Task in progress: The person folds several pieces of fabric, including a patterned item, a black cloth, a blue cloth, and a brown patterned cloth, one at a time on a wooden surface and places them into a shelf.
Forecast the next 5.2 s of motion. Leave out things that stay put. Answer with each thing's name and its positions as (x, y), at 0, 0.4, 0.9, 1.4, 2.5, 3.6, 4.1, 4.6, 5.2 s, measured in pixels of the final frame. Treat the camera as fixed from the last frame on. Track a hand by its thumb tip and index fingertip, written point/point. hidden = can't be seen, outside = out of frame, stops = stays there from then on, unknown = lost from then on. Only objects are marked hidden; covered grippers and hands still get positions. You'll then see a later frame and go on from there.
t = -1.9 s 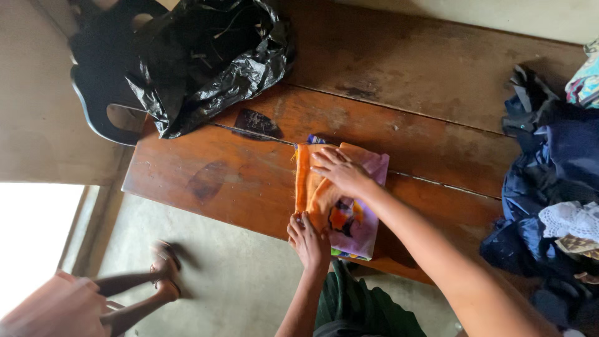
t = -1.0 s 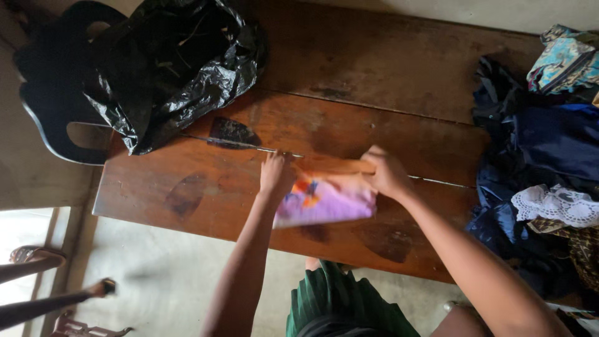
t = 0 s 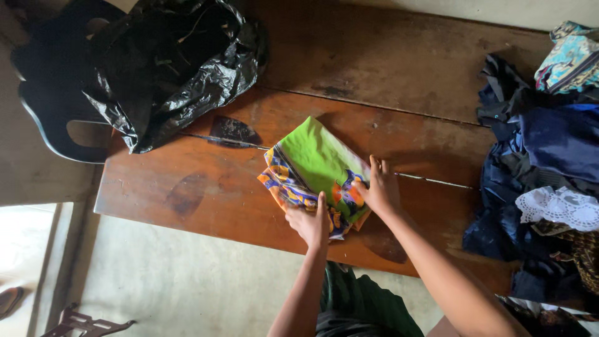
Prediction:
green, purple and orange patterned cloth: (316, 176) (325, 172) (326, 175) (326, 182) (325, 186) (407, 235) outside outside outside
left hand: (322, 195)/(299, 207) (302, 200)/(304, 198) (287, 167)/(272, 162) (280, 164)/(281, 171) (307, 207)/(307, 197) (384, 220)/(386, 206) (565, 326)/(566, 304) outside outside
right hand: (354, 183)/(374, 156) (328, 221)/(331, 198) (315, 233)/(321, 209) (334, 232)/(333, 228) (369, 211)/(368, 208) (424, 229)/(415, 213) outside outside outside

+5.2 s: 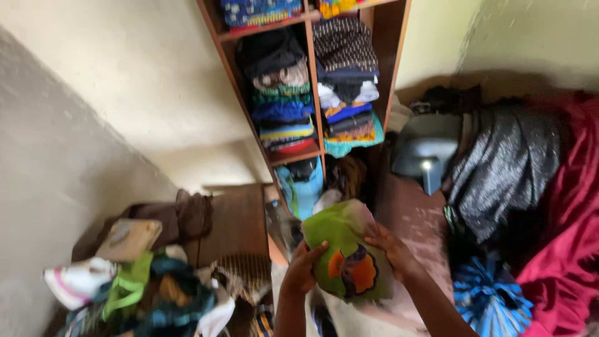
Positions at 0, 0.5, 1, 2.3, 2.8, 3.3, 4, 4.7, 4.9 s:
green, purple and orange patterned cloth: (346, 251) (342, 143) (374, 47) (381, 48) (372, 16) hidden hidden hidden hidden
dark teal cloth: (173, 298) (173, 298) (173, 298) (173, 298) (173, 298) (173, 298) (194, 266) (219, 176) (219, 176)
purple and checkered fabric bundle: hidden hidden hidden hidden hidden (220, 304) (220, 304) (183, 319) (138, 299)
left hand: (324, 243)/(327, 234) (328, 137)/(332, 133) (367, 50)/(371, 48) (373, 30)/(373, 30) (364, 45)/(366, 44) (276, 194)/(263, 189) (243, 320)/(241, 323) (201, 308)/(199, 310) (152, 291)/(156, 291)
right hand: (366, 236)/(363, 217) (366, 150)/(361, 142) (398, 52)/(393, 42) (378, 34)/(378, 27) (368, 58)/(368, 51) (271, 193)/(268, 194) (216, 280)/(201, 284) (212, 298)/(186, 289) (151, 261)/(156, 269)

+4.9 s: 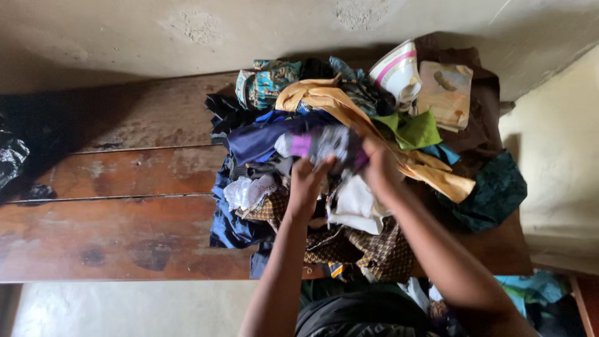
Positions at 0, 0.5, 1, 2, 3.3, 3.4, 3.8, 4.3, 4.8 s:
black pinstriped cloth: (255, 169) (255, 169) (255, 169) (255, 169) (282, 149) (290, 136) (192, 134) (129, 192) (71, 169)
purple and checkered fabric bundle: (323, 148) (433, 103) (425, 163) (425, 163) (425, 163) (425, 163) (425, 163) hidden hidden
golden tan cloth: (360, 122) (360, 122) (360, 122) (311, 165) (334, 126) stops
navy blue satin cloth: (267, 140) (267, 140) (292, 141) (325, 183) (322, 192) stops
left hand: (331, 159)/(331, 161) (340, 159)/(348, 161) (325, 166)/(295, 151) (304, 176)/(316, 174) (303, 156)/(300, 148) (293, 139)/(294, 127) (46, 101)/(63, 84) outside outside
right hand: (365, 145)/(356, 149) (478, 120)/(483, 99) (371, 168)/(378, 139) (352, 215)/(344, 218) (316, 169)/(318, 154) (311, 157)/(309, 133) (214, 147)/(217, 128) (129, 147)/(131, 136) (80, 167)/(75, 161)

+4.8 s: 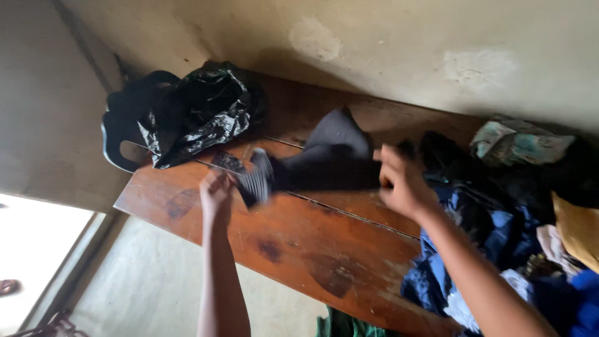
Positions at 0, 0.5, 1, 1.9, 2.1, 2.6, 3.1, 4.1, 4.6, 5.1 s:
black pinstriped cloth: (318, 161) (313, 166) (333, 198) (349, 220) (344, 210) (363, 89) (359, 121) (352, 171) (343, 199) (338, 200)
left hand: (228, 182)/(233, 182) (299, 225)/(294, 203) (308, 198)/(295, 192) (298, 210)/(294, 213) (280, 146)/(287, 151) (255, 60)/(250, 63) (265, 79)/(262, 80) (261, 185)/(266, 186) (271, 225)/(268, 225) (291, 220)/(280, 202)
right hand: (383, 185)/(392, 181) (334, 219)/(331, 196) (375, 230)/(389, 240) (409, 236)/(412, 240) (439, 187)/(441, 199) (537, 83)/(541, 78) (507, 102)/(503, 99) (446, 211)/(449, 222) (417, 242)/(424, 245) (394, 239)/(405, 229)

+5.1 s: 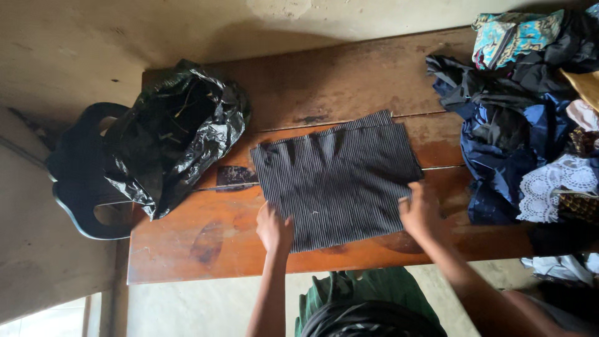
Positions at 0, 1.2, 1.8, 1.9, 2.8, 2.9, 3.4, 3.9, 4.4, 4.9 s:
black pinstriped cloth: (337, 183) (344, 180) (340, 174) (344, 168) (336, 178) (332, 175) (326, 172) (333, 182) (358, 221) (343, 190)
left hand: (291, 218)/(271, 204) (305, 210)/(293, 197) (299, 143)/(293, 143) (306, 134)/(296, 133) (300, 133)/(295, 130) (295, 132)/(288, 129) (279, 141)/(274, 130) (295, 234)/(281, 235) (303, 275)/(307, 278) (276, 195)/(277, 196)
right hand: (404, 199)/(413, 185) (363, 214)/(371, 190) (286, 230)/(289, 222) (278, 229)/(282, 216) (295, 247)/(299, 247) (293, 249)/(297, 249) (297, 228)/(299, 221) (389, 238)/(400, 238) (436, 273)/(437, 260) (407, 153)/(400, 156)

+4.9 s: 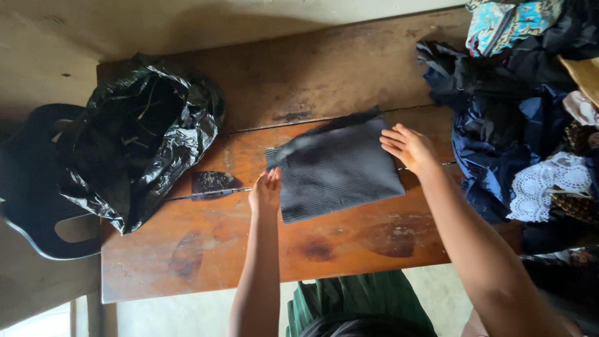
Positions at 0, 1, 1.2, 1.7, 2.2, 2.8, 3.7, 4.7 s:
black pinstriped cloth: (334, 167) (334, 169) (335, 168) (326, 163) (313, 168) (301, 179) (315, 178) (318, 186)
left hand: (267, 174)/(268, 174) (284, 168)/(272, 142) (285, 163)/(278, 144) (270, 152)/(268, 144) (254, 192)/(258, 179) (305, 210)/(289, 212) (277, 158)/(278, 152) (330, 186)/(318, 177)
right hand: (399, 127)/(391, 131) (384, 164)/(405, 149) (366, 143)/(371, 122) (374, 133)/(375, 126) (372, 224)/(356, 206) (345, 170)/(347, 144) (348, 146)/(356, 135) (345, 226)/(344, 215)

